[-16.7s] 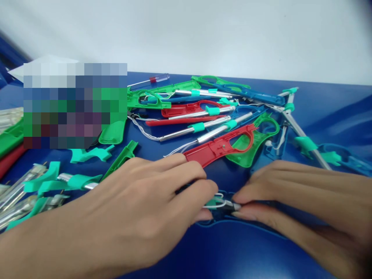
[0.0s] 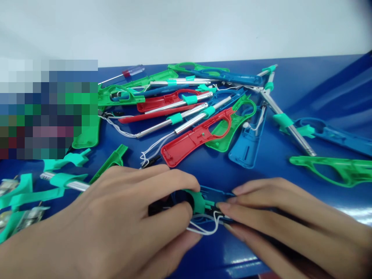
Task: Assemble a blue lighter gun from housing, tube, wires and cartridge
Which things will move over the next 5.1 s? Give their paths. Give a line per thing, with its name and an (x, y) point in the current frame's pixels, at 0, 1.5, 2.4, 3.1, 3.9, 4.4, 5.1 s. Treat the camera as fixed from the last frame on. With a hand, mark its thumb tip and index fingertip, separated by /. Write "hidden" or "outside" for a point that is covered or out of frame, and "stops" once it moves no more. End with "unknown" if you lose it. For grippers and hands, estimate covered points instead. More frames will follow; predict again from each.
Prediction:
blue lighter housing half with green trigger: (212, 201) (210, 200) (204, 194) (210, 199) (215, 203) (211, 205) (215, 206)
black piezo igniter with white wires: (215, 213) (215, 212) (208, 209) (218, 207) (227, 213) (223, 208) (230, 209)
left hand: (186, 221)/(189, 220) (152, 221)/(175, 223) (157, 210)/(174, 214) unknown
right hand: (247, 229)/(220, 216) (242, 223)/(222, 209) (235, 211)/(218, 209) (248, 212)/(234, 214) (269, 228)/(241, 220) (257, 213)/(241, 215) (261, 208)/(249, 213)

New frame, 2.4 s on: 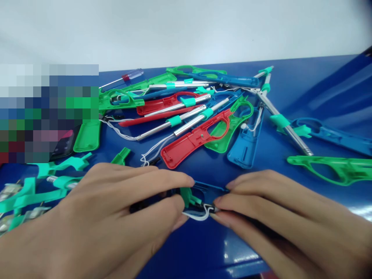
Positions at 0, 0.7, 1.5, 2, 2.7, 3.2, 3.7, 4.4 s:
blue lighter housing half with green trigger: (203, 195) (209, 200) (215, 203) (211, 205) (214, 207) (217, 213) stops
black piezo igniter with white wires: (208, 209) (217, 208) (227, 213) (223, 209) (229, 209) (241, 221) (206, 236) (237, 232)
right hand: (234, 211)/(218, 209) (247, 212)/(233, 214) (268, 228)/(241, 220) (256, 213)/(241, 215) (260, 207)/(248, 213) (265, 213)/(263, 222) (270, 213)/(262, 233) (258, 226)/(241, 224)

